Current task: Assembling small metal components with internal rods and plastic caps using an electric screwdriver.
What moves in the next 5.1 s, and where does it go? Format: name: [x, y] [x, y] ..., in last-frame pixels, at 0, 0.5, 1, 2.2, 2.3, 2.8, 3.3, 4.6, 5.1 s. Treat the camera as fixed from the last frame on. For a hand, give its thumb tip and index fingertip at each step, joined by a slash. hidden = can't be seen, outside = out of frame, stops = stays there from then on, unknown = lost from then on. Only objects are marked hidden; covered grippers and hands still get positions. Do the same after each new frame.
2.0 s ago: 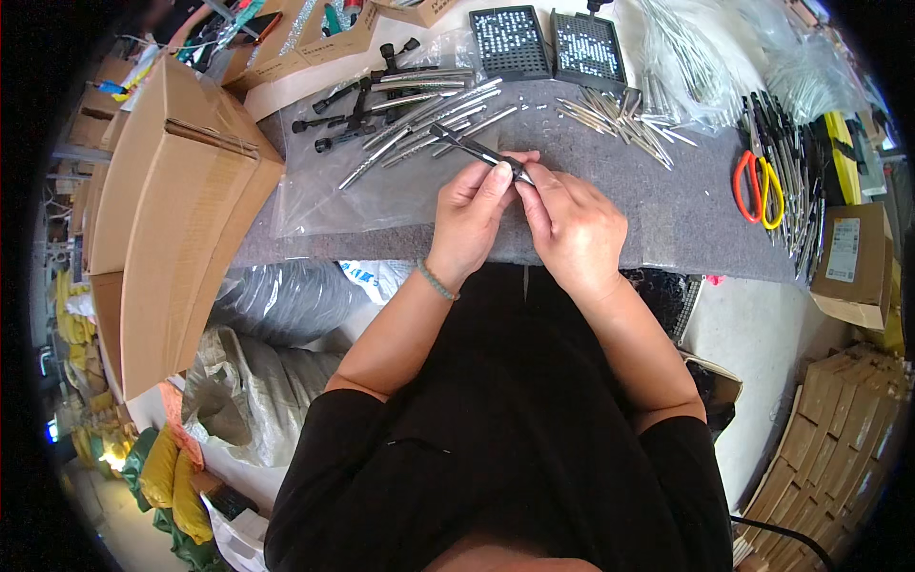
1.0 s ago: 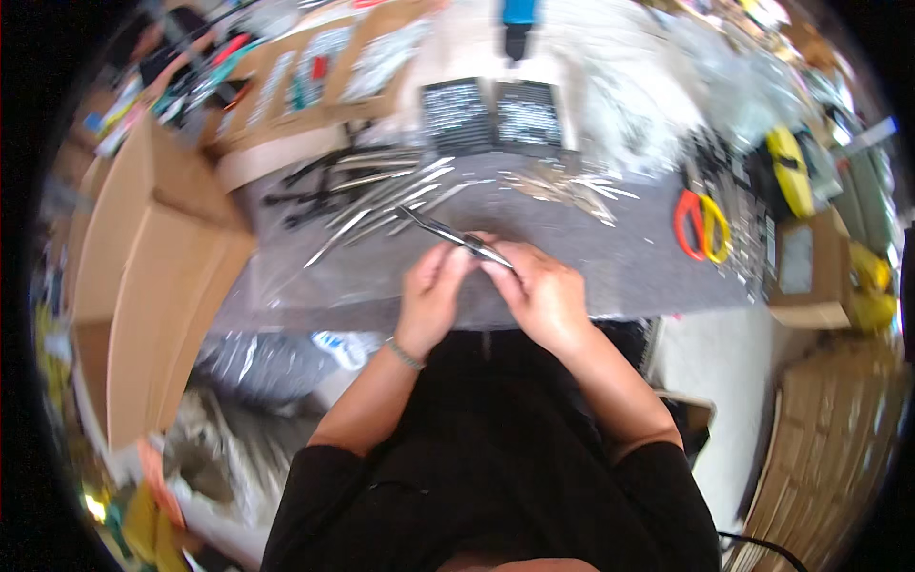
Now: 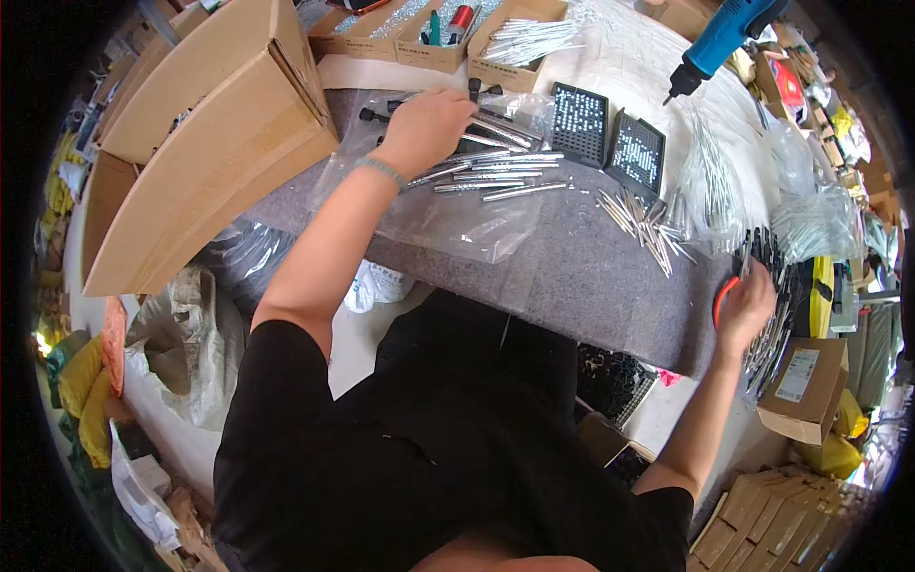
perforated silver metal tube: hidden [507, 146] [511, 124] [530, 175] [536, 179] [564, 192] [585, 183] [579, 181] [563, 170]
thin two-pronged inner metal rod: hidden hidden hidden hidden [709, 187] [711, 248] [623, 208] [615, 203] [636, 234]
left hand: [468, 121]/[472, 110] [487, 151]/[488, 141] [483, 143]/[479, 134] [502, 207]/[504, 193] [512, 215]/[510, 201] [576, 225]/[587, 220] [618, 204]/[621, 204] [612, 204]/[615, 204] [575, 174]/[604, 172]
right hand: [748, 282]/[757, 262] [557, 162]/[557, 145] [705, 214]/[707, 210] [714, 171]/[718, 174] [720, 178]/[722, 181] [713, 245]/[702, 246] [637, 245]/[626, 241] [632, 235]/[631, 229] [654, 265]/[659, 256]

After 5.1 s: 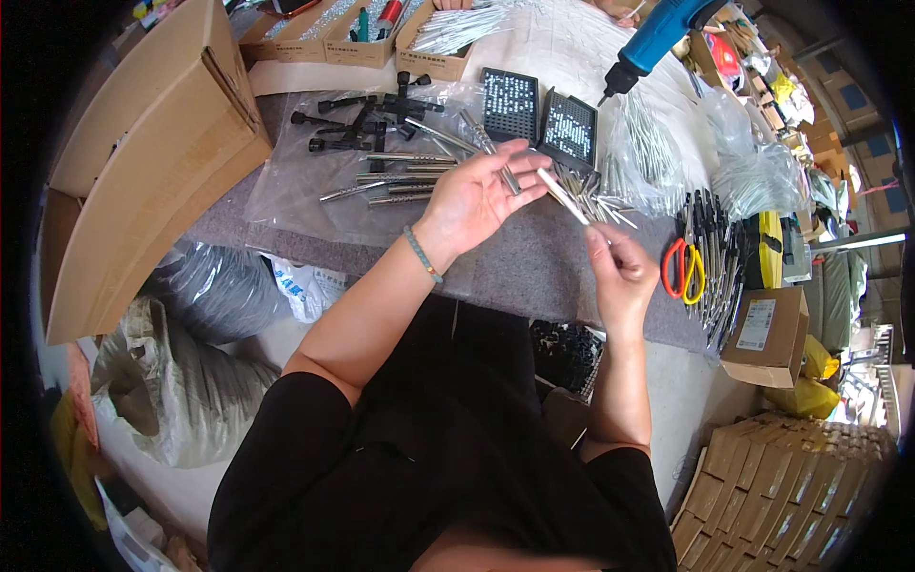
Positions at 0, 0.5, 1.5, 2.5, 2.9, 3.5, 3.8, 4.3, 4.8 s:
perforated silver metal tube: [490, 152] [492, 153] [504, 205] [507, 204] [512, 218] [494, 203] [486, 213] [487, 216] [495, 238]
thin two-pronged inner metal rod: [570, 204] [554, 206] [487, 189] [480, 178] [495, 204] [476, 194] [467, 204] [467, 205] [475, 231]
left hand: [503, 154]/[532, 148] [503, 153]/[532, 152] [522, 217]/[528, 211] [466, 159]/[497, 157] [485, 195]/[501, 183] [486, 198]/[499, 192] [487, 212]/[500, 204] [493, 217]/[506, 213] [515, 259]/[521, 243]
right hand: [592, 233]/[596, 224] [577, 242]/[579, 234] [540, 259]/[546, 237] [535, 253]/[549, 237] [528, 250]/[539, 229] [538, 250]/[550, 224] [531, 249]/[539, 234] [530, 250]/[526, 238] [535, 262]/[541, 247]

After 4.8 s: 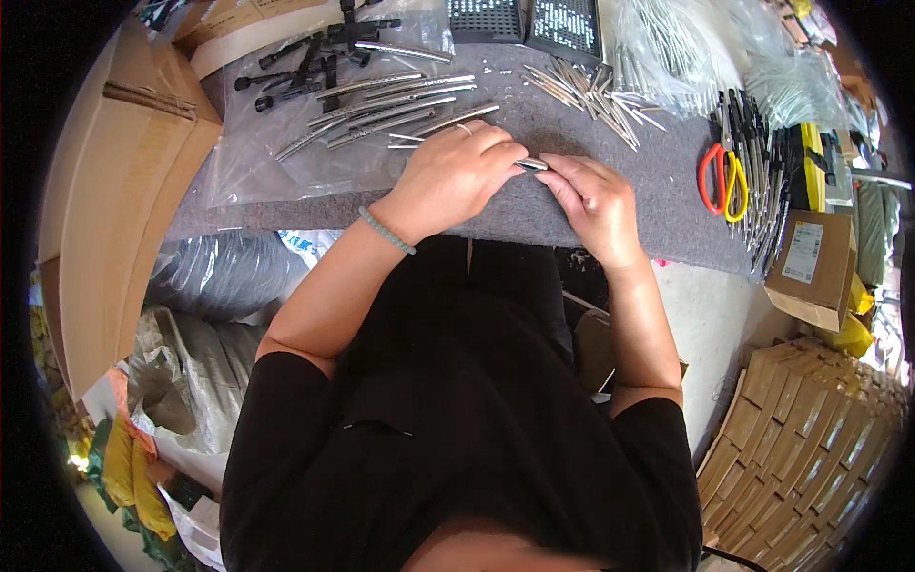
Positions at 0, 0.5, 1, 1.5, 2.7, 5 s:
left hand: [517, 177]/[521, 157] [512, 181]/[516, 160] [509, 174]/[514, 155] [511, 171]/[515, 153] [523, 157]/[519, 140] [523, 157]/[538, 147]
right hand: [543, 177]/[549, 158] [538, 186]/[544, 162] [539, 181]/[547, 159] [539, 176]/[547, 158] [569, 129]/[570, 113] unknown

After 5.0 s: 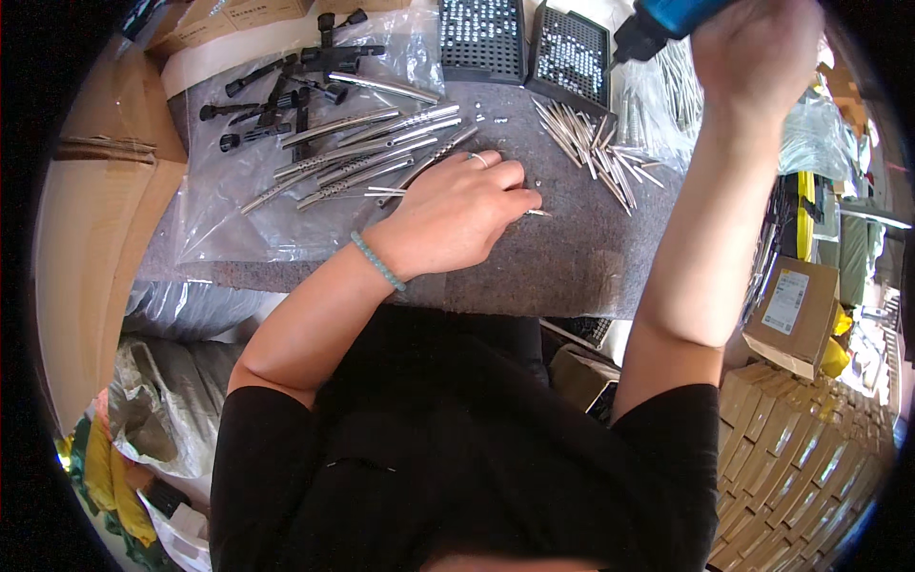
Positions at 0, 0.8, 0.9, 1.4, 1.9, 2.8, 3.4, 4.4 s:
blue electric screwdriver: [686, 9] [678, 94] [704, 94] [702, 78] [706, 83] [710, 90] [694, 124] [679, 131]
left hand: [510, 218]/[528, 208] [506, 220]/[527, 208] [511, 219]/[529, 205] [527, 196]/[533, 174] [526, 193]/[528, 174] [524, 197]/[524, 175] [517, 212]/[526, 202] [519, 215]/[508, 206]

